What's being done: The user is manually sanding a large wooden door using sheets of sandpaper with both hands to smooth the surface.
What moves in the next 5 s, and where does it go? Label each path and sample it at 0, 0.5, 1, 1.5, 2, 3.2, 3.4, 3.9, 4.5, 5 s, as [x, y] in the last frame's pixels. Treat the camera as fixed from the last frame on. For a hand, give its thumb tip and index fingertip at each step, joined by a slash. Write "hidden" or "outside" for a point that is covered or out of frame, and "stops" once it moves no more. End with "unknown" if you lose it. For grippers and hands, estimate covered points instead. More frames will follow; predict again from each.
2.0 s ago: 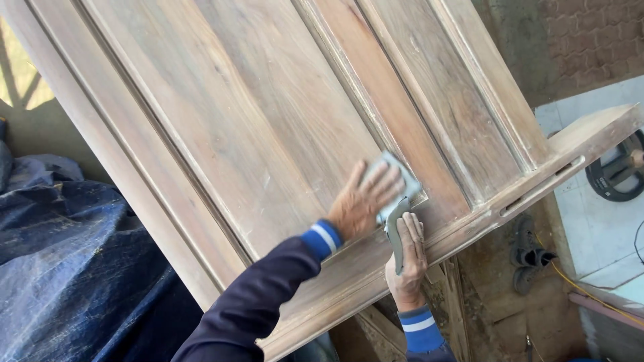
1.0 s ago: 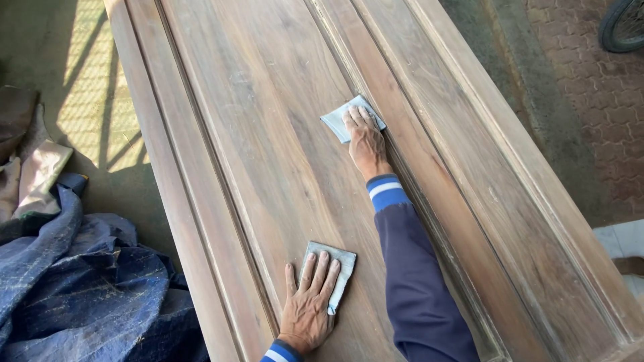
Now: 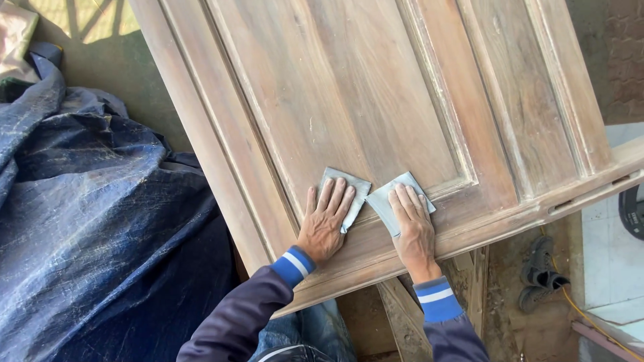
worn grey folded sandpaper: [344, 196] [299, 146] [274, 179] [272, 178] [258, 176] [263, 131] [232, 55] [222, 40] [228, 40] [225, 35]
light blue folded sandpaper: [401, 203] [368, 129] [339, 107] [319, 124] [308, 159] [378, 178] [380, 184] [383, 187] stops
left hand: [334, 222]/[349, 183] [294, 175]/[302, 133] [277, 206]/[276, 172] [275, 203]/[273, 171] [268, 198]/[257, 169] [256, 135]/[271, 133] [235, 83]/[253, 71] [226, 64]/[237, 46] [229, 67]/[241, 54] [226, 60]/[238, 44]
right hand: [394, 215]/[390, 189] [368, 161]/[364, 126] [341, 139]/[334, 106] [323, 148]/[314, 118] [311, 175]/[296, 154] [379, 194]/[372, 167] [381, 198]/[374, 173] [384, 204]/[378, 175] [382, 212]/[379, 180] [382, 197]/[380, 178]

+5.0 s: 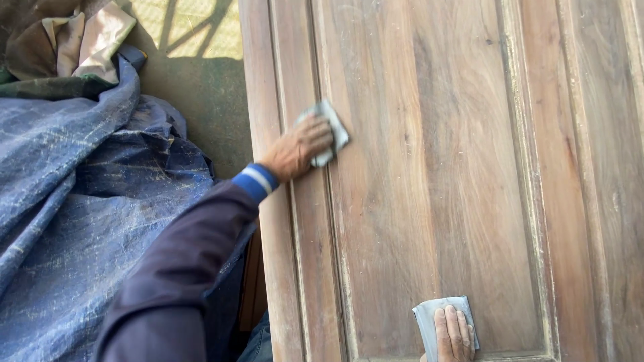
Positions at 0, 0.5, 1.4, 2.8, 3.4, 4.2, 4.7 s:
worn grey folded sandpaper: [324, 132] [324, 96] [333, 270] [338, 346] [356, 342] [342, 252] [343, 238]
left hand: [317, 153]/[334, 143] [316, 122]/[333, 110] [327, 289]/[345, 280] outside/[349, 355] outside/[362, 351] [345, 284]/[346, 274] [344, 259]/[346, 251]
right hand: [438, 337]/[440, 314] [434, 335]/[440, 319] [437, 335]/[440, 310] [440, 334]/[426, 309] stops

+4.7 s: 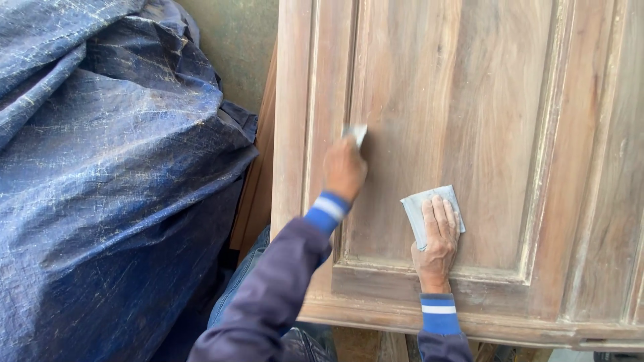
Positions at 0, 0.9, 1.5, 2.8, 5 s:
worn grey folded sandpaper: [354, 136] [354, 218] [422, 274] [427, 280] [318, 219]
light blue folded sandpaper: [433, 214] [443, 211] [495, 329] [508, 331] [446, 260]
left hand: [352, 157]/[354, 149] [348, 236]/[352, 230] [408, 282]/[417, 270] [414, 297]/[439, 278] [304, 228]/[326, 205]
right hand: [426, 225]/[426, 201] [439, 223]/[438, 202] [485, 330]/[500, 318] [502, 335]/[517, 327] [432, 255]/[437, 247]

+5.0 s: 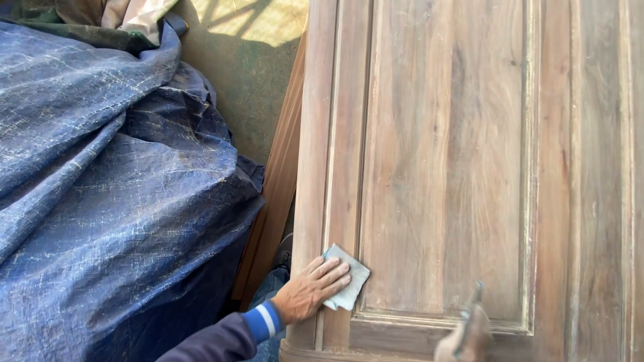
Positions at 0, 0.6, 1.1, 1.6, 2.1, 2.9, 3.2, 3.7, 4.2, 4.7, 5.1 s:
worn grey folded sandpaper: [343, 277] [297, 149] [323, 133] [322, 132] [330, 94] [323, 114] [332, 40] [325, 47] [317, 105] [319, 169] [310, 275]
light blue folded sandpaper: [469, 314] [340, 135] [368, 217] [366, 220] [369, 220] [370, 218] [371, 221] [373, 218] [399, 228] [410, 324] [404, 325]
left hand: [330, 286]/[351, 263] [302, 168]/[301, 146] [313, 141]/[324, 137] [313, 136]/[317, 137] [328, 122]/[324, 119] [320, 131]/[320, 129] [334, 74]/[337, 71] [332, 83]/[335, 81] [313, 147]/[324, 141] [323, 208]/[331, 201] [310, 297]/[318, 291]
right hand: [455, 309]/[458, 300] [343, 152]/[340, 125] [362, 229]/[362, 205] [361, 234]/[359, 209] [364, 234]/[364, 208] [366, 232]/[366, 206] [367, 233]/[368, 208] [368, 231]/[368, 206] [396, 239]/[400, 221] [404, 328]/[411, 317] [402, 329]/[407, 317]

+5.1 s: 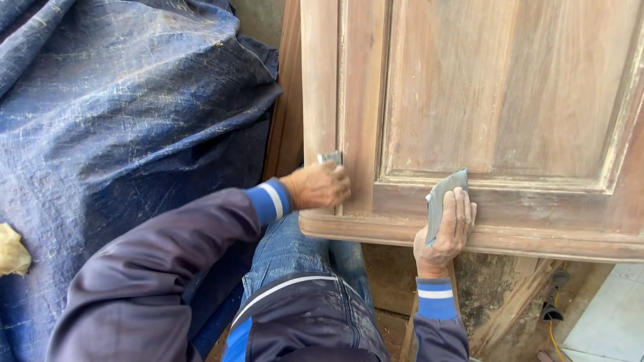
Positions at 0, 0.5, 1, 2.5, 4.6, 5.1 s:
worn grey folded sandpaper: [330, 161] [329, 171] [337, 188] [325, 194] hidden hidden
light blue folded sandpaper: [445, 201] [441, 199] [437, 198] outside outside outside
left hand: [331, 184]/[340, 178] [334, 205]/[333, 198] [340, 197]/[349, 189] [325, 209]/[332, 192] unknown
right hand: [441, 208]/[450, 192] [439, 212]/[447, 190] [436, 214]/[441, 187] outside outside outside

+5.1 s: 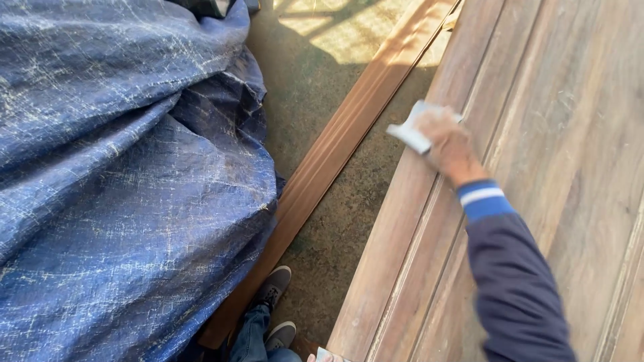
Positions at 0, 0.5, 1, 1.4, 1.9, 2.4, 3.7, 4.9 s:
worn grey folded sandpaper: hidden outside outside outside [279, 341] [262, 358] outside [355, 316]
light blue folded sandpaper: [421, 126] [377, 207] [382, 204] [374, 270] [347, 349] [359, 316] [311, 356] outside
right hand: [410, 156]/[408, 148] [373, 219]/[369, 207] [380, 220]/[375, 206] [367, 270]/[371, 254] [347, 341]/[342, 327] [345, 325]/[354, 313] outside/[313, 361] outside

